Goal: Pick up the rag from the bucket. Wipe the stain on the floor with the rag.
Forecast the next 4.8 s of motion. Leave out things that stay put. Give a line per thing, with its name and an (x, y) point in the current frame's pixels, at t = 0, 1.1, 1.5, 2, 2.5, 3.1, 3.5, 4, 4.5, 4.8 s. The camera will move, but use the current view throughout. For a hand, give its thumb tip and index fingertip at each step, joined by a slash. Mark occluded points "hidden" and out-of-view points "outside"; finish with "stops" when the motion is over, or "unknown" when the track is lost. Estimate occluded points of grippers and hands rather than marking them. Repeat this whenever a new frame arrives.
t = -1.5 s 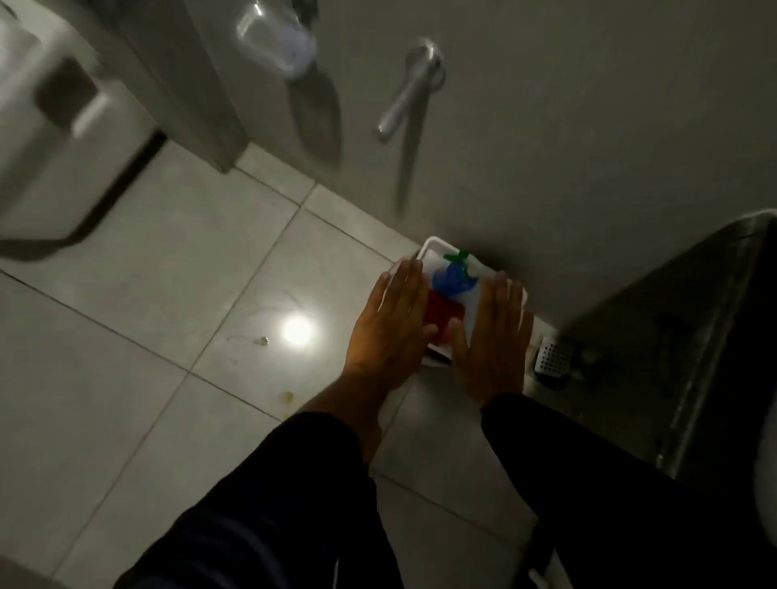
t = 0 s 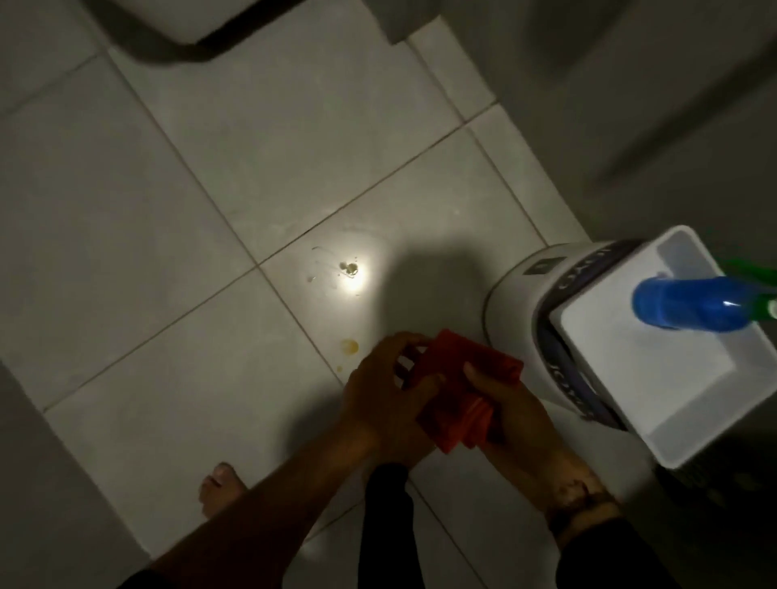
red rag: (461, 389) (292, 250) (320, 279) (361, 349) (331, 316) (333, 276) (315, 239) (301, 251) (304, 232) (321, 347)
left hand: (426, 369)/(419, 338) (261, 323)/(242, 296) stops
right hand: (454, 366)/(441, 355) (287, 268)/(289, 230) (315, 296)/(323, 261) (347, 366)/(366, 340) (322, 330)/(340, 298) (330, 294)/(338, 259) (308, 260)/(318, 222) (294, 280)/(294, 244) (297, 250)/(302, 214) (320, 356)/(318, 330)

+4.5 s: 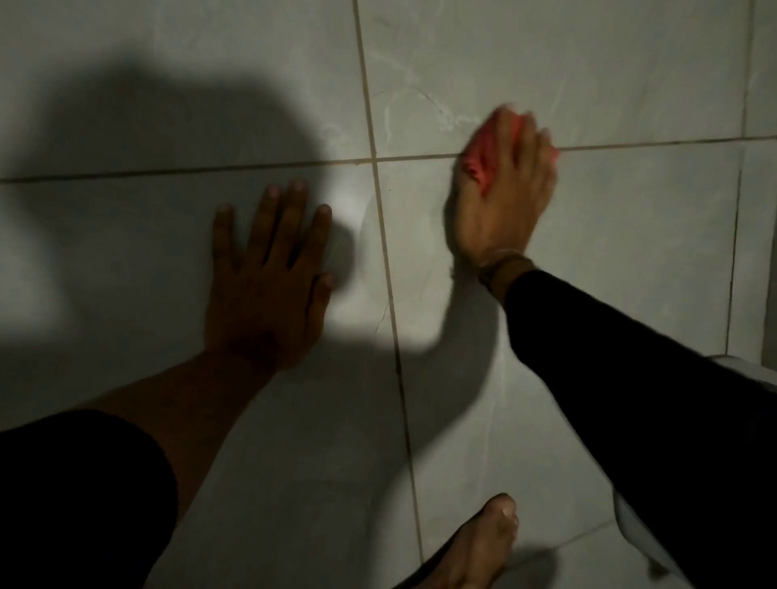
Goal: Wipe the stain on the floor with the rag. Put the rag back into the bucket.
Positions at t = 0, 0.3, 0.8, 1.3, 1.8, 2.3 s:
red rag: (505, 151) (419, 374) (405, 405) (388, 459) (562, 351) outside
left hand: (321, 275)/(315, 204) (319, 274)/(313, 203) (318, 274)/(312, 203) (322, 274)/(314, 205) (371, 319)/(350, 252) outside
right hand: (460, 175)/(502, 117) (406, 386)/(414, 334) (389, 433)/(370, 397) (385, 462)/(372, 420) (586, 339)/(559, 318) outside

